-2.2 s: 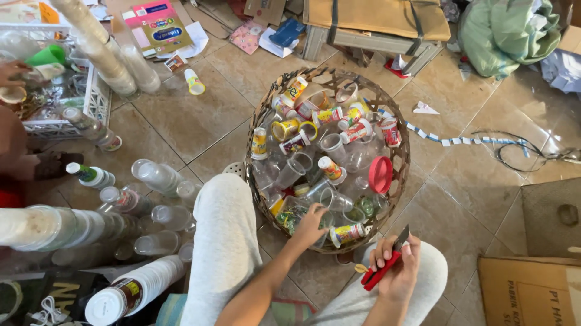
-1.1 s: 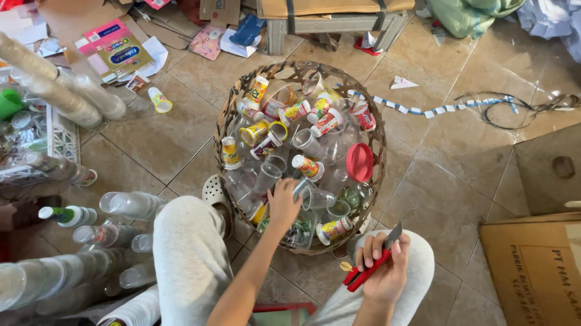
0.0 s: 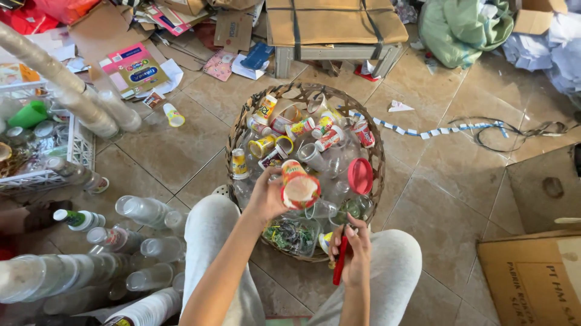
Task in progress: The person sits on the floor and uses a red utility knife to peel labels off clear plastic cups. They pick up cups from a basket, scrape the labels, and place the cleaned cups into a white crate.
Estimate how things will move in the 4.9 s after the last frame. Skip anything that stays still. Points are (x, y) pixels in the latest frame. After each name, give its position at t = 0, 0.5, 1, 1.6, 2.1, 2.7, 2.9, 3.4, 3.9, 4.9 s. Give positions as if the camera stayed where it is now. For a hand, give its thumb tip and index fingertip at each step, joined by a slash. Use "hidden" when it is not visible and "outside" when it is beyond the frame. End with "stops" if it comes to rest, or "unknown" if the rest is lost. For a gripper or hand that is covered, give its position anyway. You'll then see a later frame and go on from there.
red utility knife: (340, 258) (332, 258) (326, 257) (329, 262) (345, 261) (348, 264) (347, 261) (346, 262) (349, 240) (337, 243)
orange and red printed cup: (298, 184) (301, 189) (294, 197) (293, 167) (297, 179) (287, 176) stops
clear plastic cup: (311, 157) (311, 157) (311, 157) (311, 157) (311, 157) (312, 160) (307, 154) (319, 157) (313, 186) (302, 200)
left hand: (279, 171)/(297, 173) (279, 178)/(291, 182) (282, 184)/(273, 182) (282, 186)/(284, 187) (295, 189)/(294, 183) (307, 165)/(309, 159) (307, 161)/(307, 157) (307, 168)/(306, 160) (288, 204)/(290, 192) (284, 211)/(292, 177)
right hand: (350, 231)/(348, 217) (337, 231)/(334, 216) (327, 229)/(322, 215) (328, 235)/(325, 221) (353, 235)/(350, 220) (357, 239)/(354, 223) (355, 238)/(352, 222) (352, 230)/(354, 215) (335, 202)/(346, 182) (333, 206)/(326, 199)

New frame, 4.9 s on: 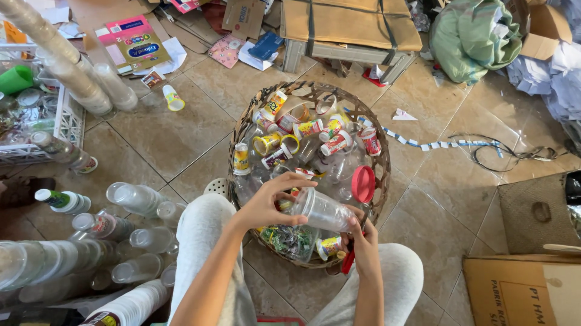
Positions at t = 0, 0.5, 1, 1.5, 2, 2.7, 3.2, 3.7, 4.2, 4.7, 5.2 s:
red utility knife: (350, 256) (350, 257) (351, 254) (354, 249) (351, 246) (346, 249) (340, 250) (327, 253) (292, 244) (291, 244) (300, 256)
clear plastic cup: (322, 211) (323, 213) (332, 212) (349, 223) (347, 219) (343, 219) (337, 213) (318, 194) (286, 188) (285, 183) (299, 195)
left hand: (304, 221)/(315, 186) (303, 221)/(311, 191) (313, 225)/(316, 195) (335, 240)/(336, 208) (334, 234)/(332, 205) (332, 236)/(333, 206) (332, 230)/(331, 193) (326, 214)/(313, 170) (273, 164)/(292, 166) (309, 190)/(288, 165) (310, 210)/(303, 175)
right hand: (350, 218)/(342, 209) (351, 220)/(344, 209) (361, 214)/(351, 206) (377, 219)/(366, 206) (374, 211)/(363, 203) (372, 209)/(360, 209) (372, 201)/(353, 215) (354, 196)/(326, 205) (281, 245)/(291, 234) (287, 249)/(292, 233) (330, 197)/(324, 185)

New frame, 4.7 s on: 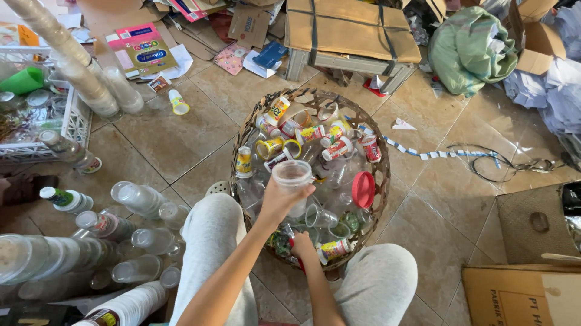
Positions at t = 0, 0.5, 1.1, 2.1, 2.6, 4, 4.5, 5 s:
red utility knife: (295, 248) (305, 256) stops
clear plastic cup: (293, 184) (306, 196) (326, 216) (325, 223) (322, 227) (299, 210) (304, 212) (321, 215)
left hand: (315, 192)/(295, 168) (315, 212)/(309, 178) (327, 222)/(325, 198) (325, 235)/(324, 210) (319, 240)/(324, 213) (290, 223)/(298, 192) (292, 218)/(306, 191) (305, 213)/(328, 195)
right hand: (290, 254)/(295, 238) (335, 200)/(329, 189) (321, 216)/(330, 196) (326, 210)/(329, 214) (329, 214)/(331, 212) (352, 239)/(374, 198) (340, 237)/(358, 201) (338, 225)/(341, 196)

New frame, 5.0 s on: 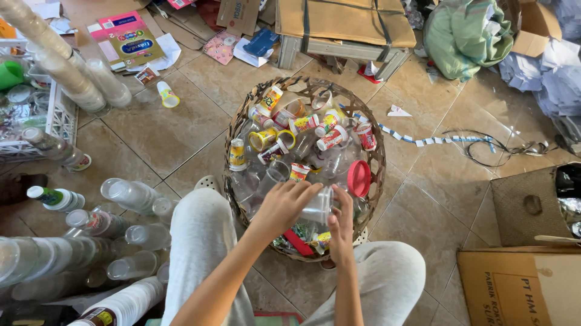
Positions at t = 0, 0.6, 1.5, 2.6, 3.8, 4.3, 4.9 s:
clear plastic cup: (316, 205) (327, 224) (313, 222) (284, 220) (298, 229) (304, 234) (309, 238)
left hand: (300, 203)/(322, 184) (316, 234)/(329, 206) (302, 225)/(316, 202) (271, 227)/(285, 200) (281, 245)/(296, 217) (286, 254)/(297, 226) (292, 260)/(302, 228)
right hand: (333, 214)/(335, 185) (339, 216)/(338, 208) (321, 216)/(326, 204) (289, 223)/(297, 205) (308, 232)/(311, 213) (316, 236)/(317, 215) (320, 236)/(319, 217)

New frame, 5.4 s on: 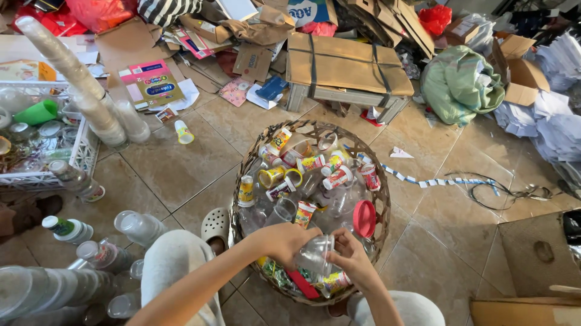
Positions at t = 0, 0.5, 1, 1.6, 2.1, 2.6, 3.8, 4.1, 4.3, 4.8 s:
clear plastic cup: (314, 255) (315, 268) (319, 268) (317, 266) (312, 256) (312, 261) (303, 251) (304, 259) stops
left hand: (290, 269)/(316, 241) (297, 280)/(309, 254) (297, 281)/(308, 256) (293, 282)/(307, 256) (290, 267)/(306, 243) (290, 274)/(303, 252) (282, 270)/(306, 242) (281, 275)/(296, 260) (281, 277)/(298, 251) (280, 279)/(298, 252)
right hand: (325, 259)/(329, 240) (325, 271)/(329, 253) (328, 271)/(330, 252) (325, 267)/(328, 250) (320, 257)/(323, 240) (320, 265)/(323, 246) (306, 270)/(316, 238) (311, 273)/(317, 245) (312, 273)/(315, 248) (317, 276)/(318, 251)

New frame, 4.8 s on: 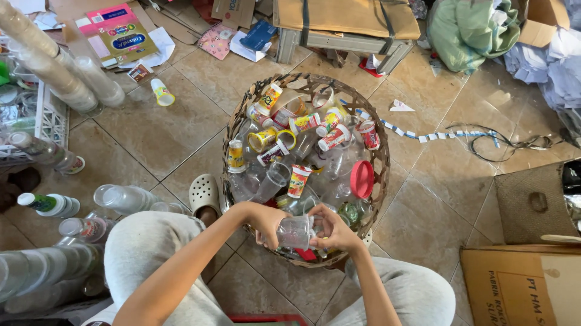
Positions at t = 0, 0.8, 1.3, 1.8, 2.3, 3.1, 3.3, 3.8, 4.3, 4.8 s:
clear plastic cup: (297, 232) (304, 234) (312, 224) (313, 234) (304, 251) (291, 275) (289, 277) (288, 271) (292, 266) (316, 230)
left hand: (272, 250)/(289, 221) (280, 253)/(294, 224) (297, 247)/(309, 214) (303, 253)/(319, 211) (296, 269)/(309, 228) (313, 279)/(306, 258) (315, 277)/(305, 258) (314, 264)/(307, 248) (324, 265)/(305, 246) (326, 244)/(314, 217)
right hand: (309, 245)/(309, 220) (317, 244)/(319, 221) (324, 236)/(328, 213) (310, 242)/(321, 223) (310, 260)/(315, 237) (311, 270)/(305, 249) (312, 269)/(301, 247) (310, 257)/(300, 242) (308, 254)/(305, 241) (325, 233)/(327, 215)

